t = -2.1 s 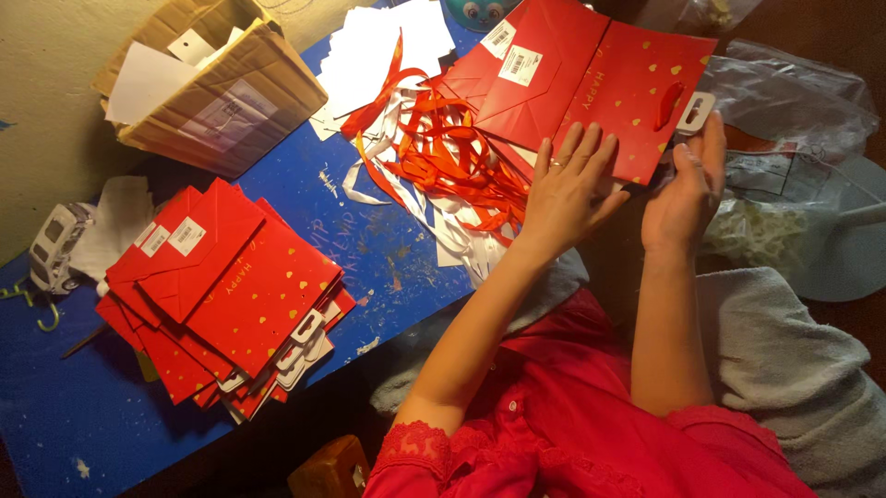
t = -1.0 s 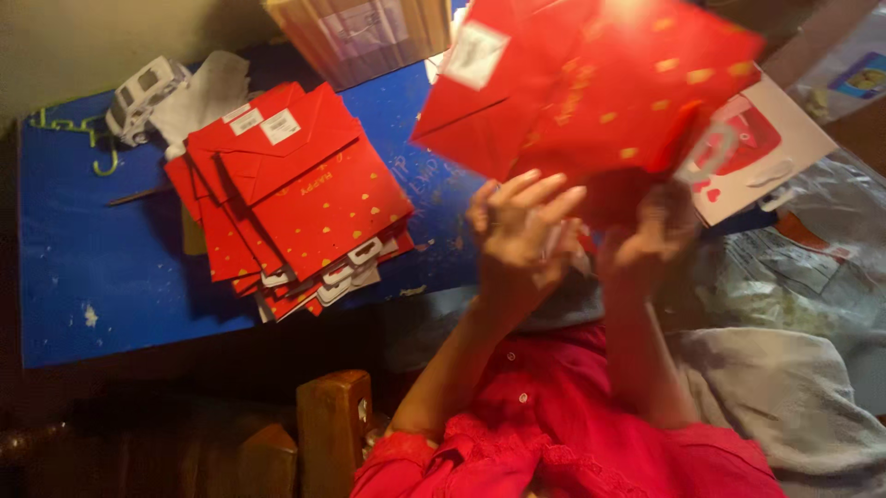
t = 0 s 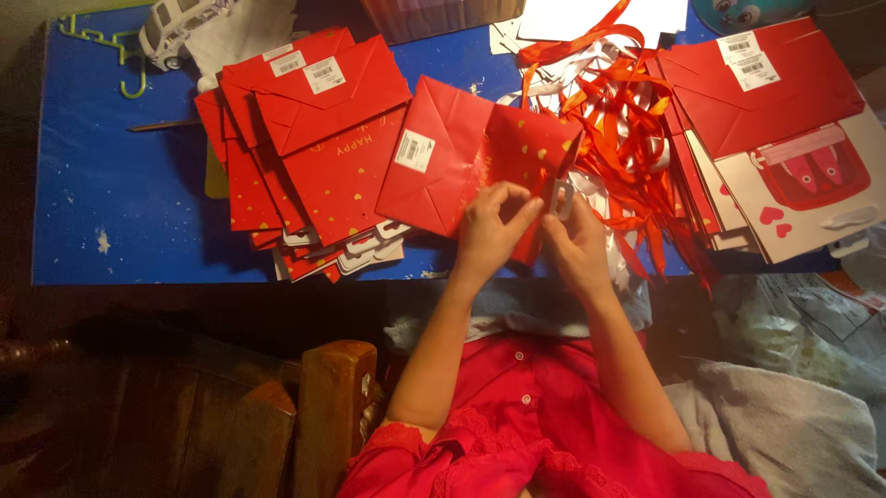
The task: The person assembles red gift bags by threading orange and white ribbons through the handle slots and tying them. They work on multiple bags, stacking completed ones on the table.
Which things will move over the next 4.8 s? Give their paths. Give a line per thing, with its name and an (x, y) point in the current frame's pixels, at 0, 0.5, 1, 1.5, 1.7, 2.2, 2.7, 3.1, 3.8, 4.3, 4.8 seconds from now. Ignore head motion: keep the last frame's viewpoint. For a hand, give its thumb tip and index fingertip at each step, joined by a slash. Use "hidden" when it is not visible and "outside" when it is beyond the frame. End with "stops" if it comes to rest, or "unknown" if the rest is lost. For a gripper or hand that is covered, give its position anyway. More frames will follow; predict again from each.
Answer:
red gift bag with gold hearts: (478, 169) (490, 201) (488, 201) (486, 201) (485, 204) stops
orange-red ribbon handle: (540, 180) (548, 200) (548, 213) (550, 208) (550, 215) (535, 242) (541, 208) (537, 204) (521, 193) (506, 183) (506, 178)
left hand: (539, 200)/(526, 196) (545, 216)/(542, 215) (542, 213)/(553, 205) (548, 214)/(553, 211) (547, 246)/(546, 249) (557, 201)/(533, 205) (546, 211)/(538, 217) (556, 213)/(534, 186) (544, 206)/(527, 180) (522, 188)/(518, 177) (533, 194)/(532, 185)
right hand: (548, 218)/(547, 199) (563, 205)/(560, 203) (565, 205)/(563, 201) (565, 205)/(562, 198) (566, 204)/(563, 205) (562, 210)/(559, 202) (559, 212)/(556, 204) (562, 213)/(559, 196) (558, 216)/(560, 195) (591, 188)/(560, 179) (550, 195)/(545, 193)

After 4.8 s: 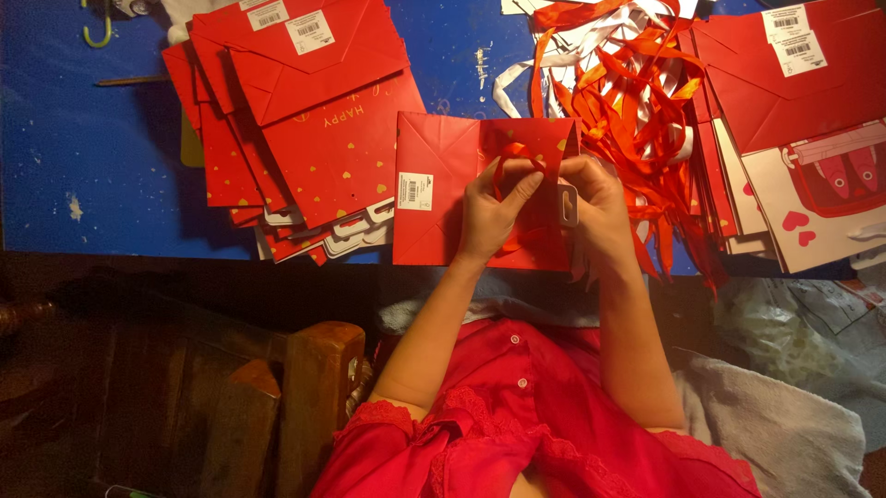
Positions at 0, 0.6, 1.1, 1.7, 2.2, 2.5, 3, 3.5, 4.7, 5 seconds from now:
orange-red ribbon handle: (509, 158) (513, 166) (509, 160) (493, 157) (451, 151) (439, 137) stops
left hand: (538, 177)/(538, 167) (540, 178)/(537, 173) (537, 175)/(539, 162) (528, 160)/(532, 149) (559, 229)/(544, 223) (541, 202)/(530, 197) (538, 213)/(527, 208) (542, 212)/(527, 207) (551, 219)/(519, 210) (541, 210)/(521, 208)
right hand: (555, 179)/(551, 176) (555, 183)/(556, 177) (559, 178)/(557, 174) (572, 170)/(568, 160) (583, 167)/(577, 160) (563, 202)/(557, 190) (555, 214)/(551, 199) (554, 207)/(556, 200) (549, 219)/(549, 216) (555, 208)/(553, 204)

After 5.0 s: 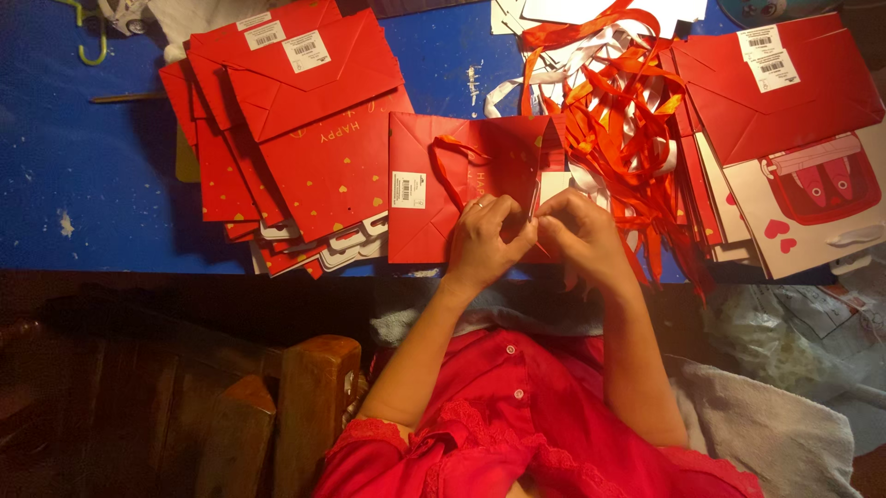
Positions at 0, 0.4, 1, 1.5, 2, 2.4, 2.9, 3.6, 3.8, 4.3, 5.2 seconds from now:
orange-red ribbon handle: (436, 151) (439, 163) (439, 164) (544, 201) (527, 213) (553, 204) (533, 213) (554, 212) (537, 209) stops
right hand: (547, 219)/(545, 215) (561, 196)/(562, 196) (542, 217)/(540, 206) (571, 197)/(578, 179) (535, 221)/(536, 209) (577, 190)/(581, 185) (535, 219)/(540, 207) (573, 199)/(594, 178) (544, 209)/(544, 200) (544, 212)/(546, 205) (540, 216)/(545, 199)

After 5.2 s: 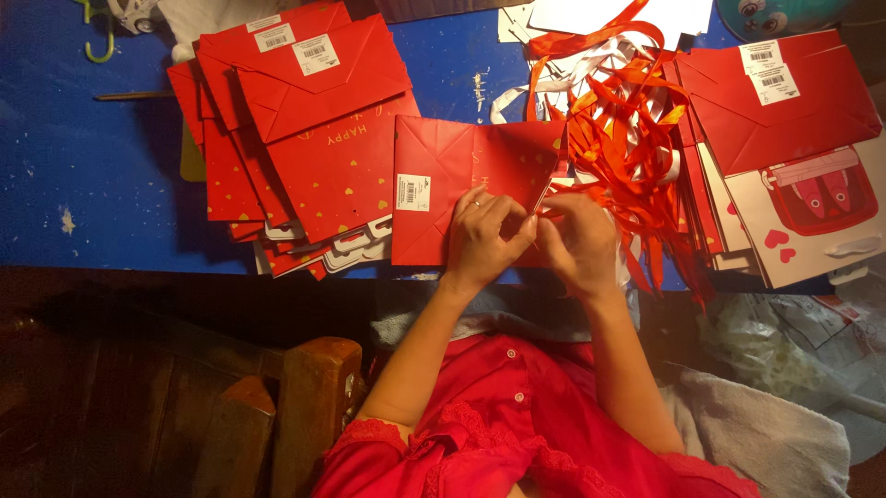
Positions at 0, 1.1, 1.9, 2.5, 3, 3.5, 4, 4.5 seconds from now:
red gift bag with gold hearts: (478, 191) (478, 191) (480, 190) (482, 196) (535, 147) (496, 185) stops
orange-red ribbon handle: (543, 212) (540, 217) (630, 149) (707, 153) stops
left hand: (535, 218)/(518, 219) (528, 224)/(526, 217) (525, 220)/(521, 193) (517, 226)/(521, 191) (538, 292)/(544, 296) (570, 197)/(557, 184) (554, 202)/(544, 205) (534, 202)/(530, 205)
right hand: (543, 222)/(548, 205) (546, 224)/(547, 215) (660, 139)/(655, 138) (563, 229)/(560, 203) (598, 204)/(604, 180) (586, 188)/(575, 209) (592, 192)/(575, 180) (554, 195)/(553, 202)

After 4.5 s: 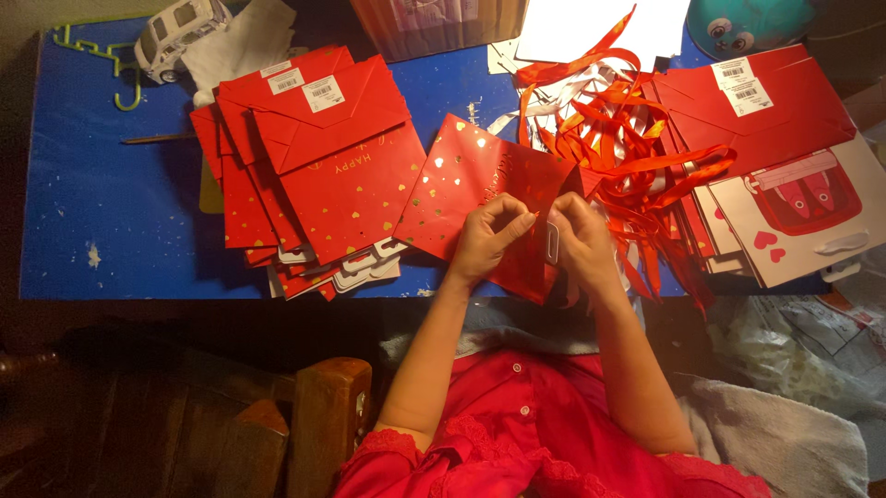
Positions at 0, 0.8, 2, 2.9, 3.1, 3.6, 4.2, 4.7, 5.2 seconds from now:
orange-red ribbon handle: hidden (542, 213) (537, 231) (534, 236) (534, 242) stops
left hand: (532, 219)/(528, 222) (528, 216)/(527, 218) (535, 206)/(536, 206) (535, 202)/(536, 198) (548, 215)/(547, 204) (547, 212)/(546, 201) (544, 206)/(539, 197) (537, 201)/(531, 196) (545, 210)/(540, 209)

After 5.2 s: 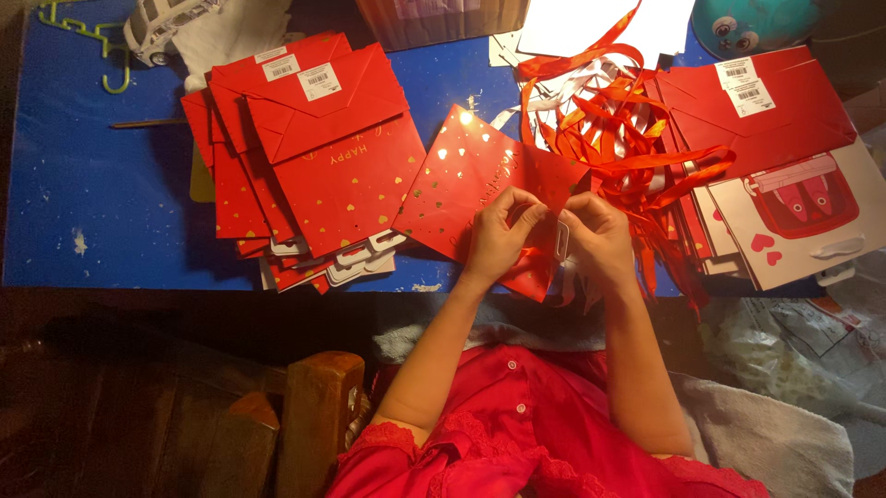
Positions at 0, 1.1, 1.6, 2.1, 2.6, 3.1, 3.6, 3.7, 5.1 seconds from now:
red gift bag with gold hearts: (490, 201) (492, 201) (494, 199) (494, 200) (491, 195) (490, 181) stops
orange-red ribbon handle: (530, 241) (533, 242) (533, 242) (504, 168) (491, 178) (490, 167) stops
left hand: (543, 207)/(538, 206) (551, 213)/(550, 201) (554, 213)/(552, 206) (533, 219)/(512, 193) (542, 239)/(530, 235) (541, 222)/(529, 211) (532, 219)/(523, 216) stops

